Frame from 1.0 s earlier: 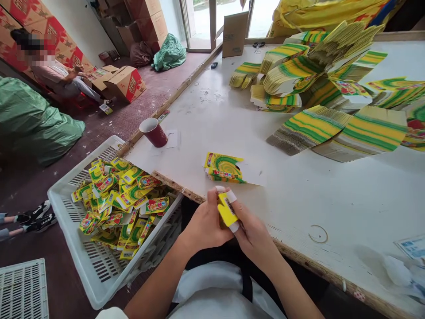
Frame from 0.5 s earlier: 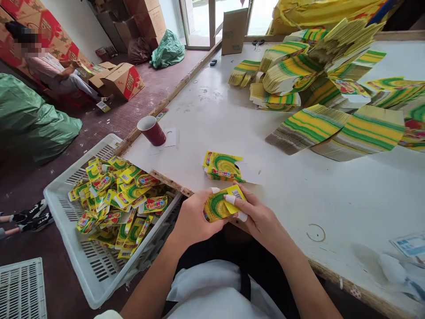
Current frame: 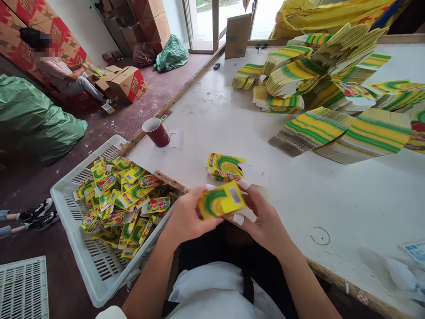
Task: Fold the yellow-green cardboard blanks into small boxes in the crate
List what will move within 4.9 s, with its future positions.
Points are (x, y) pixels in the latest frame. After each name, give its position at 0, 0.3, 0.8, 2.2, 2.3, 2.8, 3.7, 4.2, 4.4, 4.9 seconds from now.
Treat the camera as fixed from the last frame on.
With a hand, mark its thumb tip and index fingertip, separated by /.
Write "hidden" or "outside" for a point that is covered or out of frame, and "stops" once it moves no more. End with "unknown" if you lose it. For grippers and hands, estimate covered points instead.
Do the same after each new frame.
yellow-green cardboard box: (222, 200) (129, 179) (123, 173) stops
yellow-green cardboard box: (226, 167) (224, 166) (194, 203) (235, 220) (235, 219) (224, 211) (223, 210) (162, 174) hidden hidden
yellow-green cardboard box: hidden hidden (225, 168) (225, 168) (225, 168) (225, 168) (225, 168) (225, 168) (225, 168) (191, 198)
left hand: (215, 212)/(207, 190) (150, 180)/(125, 174) (177, 195)/(201, 189) (237, 233)/(237, 207) (234, 232)/(233, 206) (225, 226)/(220, 195) (221, 224)/(217, 198) (180, 190)/(161, 180) (152, 186)/(139, 184) (170, 201)/(197, 183)
right hand: (232, 208)/(235, 182) (244, 181)/(237, 163) (210, 225)/(207, 199) (236, 211)/(224, 190) (234, 217)/(225, 190) (239, 220)/(219, 218) (234, 217)/(229, 214) (231, 194)/(236, 174) (244, 182)/(238, 170) (206, 226)/(205, 197)

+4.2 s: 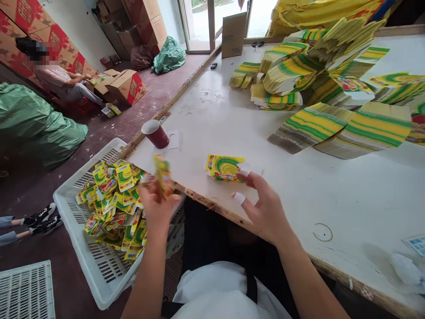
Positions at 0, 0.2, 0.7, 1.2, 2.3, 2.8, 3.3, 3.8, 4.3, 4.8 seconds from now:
yellow-green cardboard box: (225, 167) (226, 167) (192, 198) (214, 199) (223, 201) (232, 209) (234, 213) (229, 212) (231, 202) (224, 205)
left hand: (182, 191)/(163, 181) (154, 187)/(140, 186) (171, 202)/(198, 183) (208, 197)/(206, 183) (189, 196)/(197, 178) (231, 226)/(225, 195) (234, 221)/(232, 202) (229, 224)/(223, 194) (232, 218)/(222, 192) (224, 219)/(219, 190)
right hand: (232, 193)/(236, 173) (246, 181)/(239, 169) (208, 226)/(206, 197) (221, 218)/(222, 198) (253, 204)/(240, 204) (248, 201)/(244, 190) (241, 204)/(227, 194) (235, 199)/(219, 192) (235, 205)/(229, 183) (236, 213)/(225, 208)

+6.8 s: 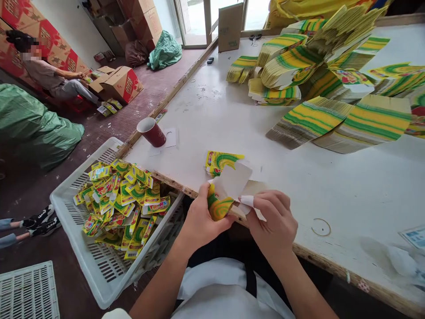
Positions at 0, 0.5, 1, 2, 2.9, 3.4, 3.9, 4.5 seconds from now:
yellow-green cardboard box: (223, 197) (234, 217) (238, 213) (226, 204) (123, 196) stops
yellow-green cardboard box: (224, 162) (224, 162) (224, 162) (224, 162) (225, 165) (205, 188) (217, 197) (223, 207)
left hand: (235, 216)/(219, 186) (242, 227)/(233, 200) (230, 223)/(232, 201) (227, 218)/(219, 193) (184, 185)/(193, 179) (192, 193)/(202, 181) (195, 198)/(209, 189) (238, 227)/(225, 196)
right hand: (246, 202)/(235, 207) (243, 196)/(232, 202) (230, 203)/(226, 186) (235, 212)/(231, 202) (241, 180)/(238, 165) (223, 202)/(224, 183) (224, 208)/(225, 197) (242, 207)/(228, 214)

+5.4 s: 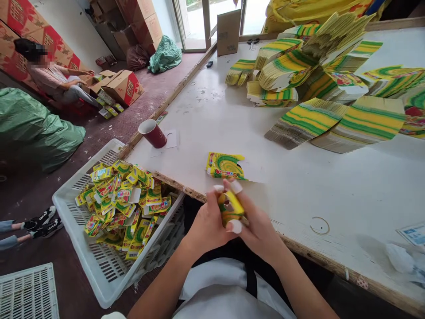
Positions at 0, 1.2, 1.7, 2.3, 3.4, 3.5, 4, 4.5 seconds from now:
yellow-green cardboard box: (232, 207) (141, 189) (116, 245) stops
yellow-green cardboard box: (225, 166) (225, 166) (224, 165) (197, 199) (221, 203) (221, 203) (226, 200) (226, 209)
left hand: (238, 222)/(228, 196) (145, 196)/(166, 180) (187, 185)/(196, 179) (181, 209)/(200, 187) (229, 221)/(217, 185) (228, 219)/(218, 186) (234, 215)/(220, 199) (228, 223)/(224, 204)
right hand: (226, 215)/(219, 189) (232, 185)/(236, 163) (240, 185)/(242, 167) (213, 214)/(215, 201) (237, 208)/(234, 199) (239, 202)/(243, 185) (239, 198)/(223, 194) (223, 212)/(219, 193)

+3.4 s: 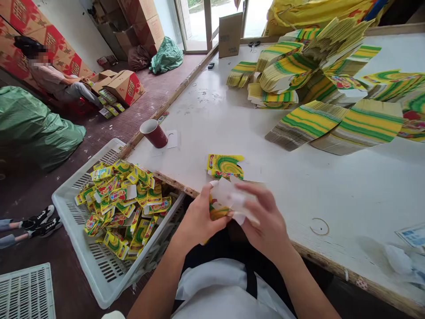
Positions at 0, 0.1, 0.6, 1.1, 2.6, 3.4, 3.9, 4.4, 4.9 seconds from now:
yellow-green cardboard box: (222, 202) (222, 202) (227, 200) (227, 209) (130, 196) stops
yellow-green cardboard box: (226, 166) (226, 166) (226, 166) (226, 166) (226, 164) (220, 195) (224, 189) (229, 195) (232, 202)
left hand: (230, 220)/(218, 185) (228, 219)/(219, 186) (235, 215)/(221, 198) (228, 223)/(225, 204) (144, 183)/(166, 179) (215, 194)/(211, 182) (229, 211)/(214, 178) (233, 210)/(220, 183) (236, 214)/(225, 186)
right hand: (238, 207)/(235, 199) (240, 201)/(244, 184) (240, 198)/(224, 194) (224, 211)/(220, 193) (241, 177)/(237, 166) (221, 207)/(222, 196) (237, 195)/(225, 192) (236, 193)/(231, 185) (245, 195)/(224, 187)

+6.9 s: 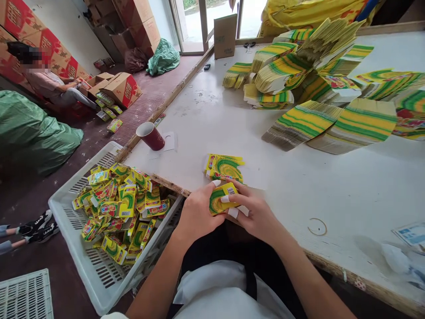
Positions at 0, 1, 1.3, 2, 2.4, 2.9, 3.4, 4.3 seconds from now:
yellow-green cardboard box: (224, 198) (126, 206) stops
yellow-green cardboard box: (224, 167) (195, 195) (217, 197) (222, 201) (232, 210) (221, 203) (217, 195) hidden
yellow-green cardboard box: hidden (224, 165) (224, 165) (224, 165) (224, 165) (224, 165) (224, 165) (199, 201)
left hand: (223, 211)/(220, 186) (163, 193)/(198, 185) (201, 194)/(207, 188) (228, 215)/(219, 187) (235, 223)/(230, 196) (223, 213)/(215, 194) (220, 207)/(207, 185) (179, 192)/(197, 184)
right hand: (227, 209)/(219, 202) (207, 225)/(209, 199) (225, 207)/(221, 198) (238, 200)/(242, 173) (232, 205)/(220, 185) (230, 207)/(222, 185) (223, 204)/(227, 178) (207, 229)/(208, 201)

